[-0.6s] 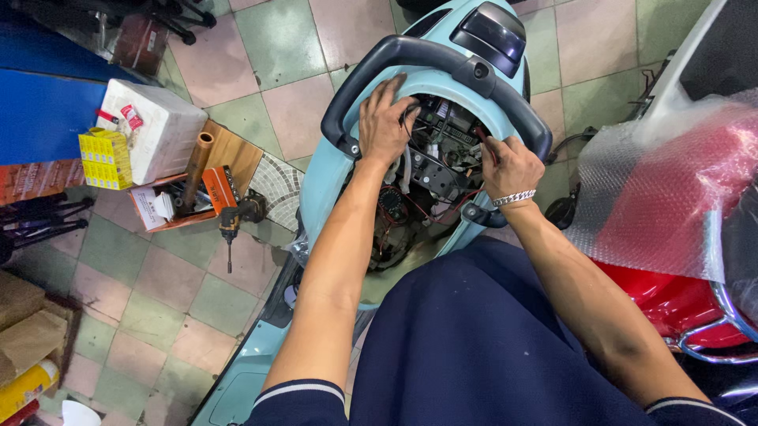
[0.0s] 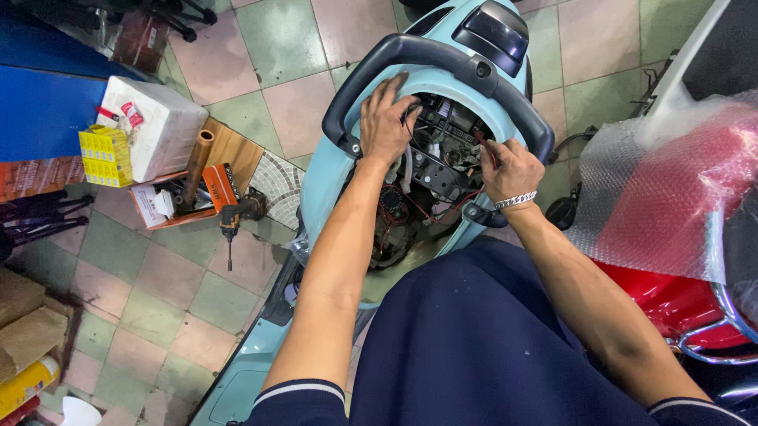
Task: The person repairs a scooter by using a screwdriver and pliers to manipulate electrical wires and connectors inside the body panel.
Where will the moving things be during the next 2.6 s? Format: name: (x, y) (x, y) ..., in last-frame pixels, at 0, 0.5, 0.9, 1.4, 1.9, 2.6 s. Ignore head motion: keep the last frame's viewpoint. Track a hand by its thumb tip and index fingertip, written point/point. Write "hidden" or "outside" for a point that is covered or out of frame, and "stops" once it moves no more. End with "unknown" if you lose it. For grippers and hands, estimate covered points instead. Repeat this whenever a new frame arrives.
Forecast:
red multimeter test probe: (486, 144) (485, 144) (486, 143) (481, 143) (453, 238) (434, 293)
black multimeter test probe: (407, 114) (408, 114) (409, 112) (393, 193) (481, 279) (485, 310)
left hand: (420, 111)/(417, 103) (419, 111)/(416, 104) (420, 111)/(417, 103) (406, 184)/(399, 174) (489, 302)/(477, 277) (391, 255)/(383, 254)
right hand: (483, 150)/(487, 145) (482, 150)/(488, 145) (481, 147)/(487, 143) (490, 179)/(483, 168) (482, 266)/(467, 247) (495, 268)/(484, 311)

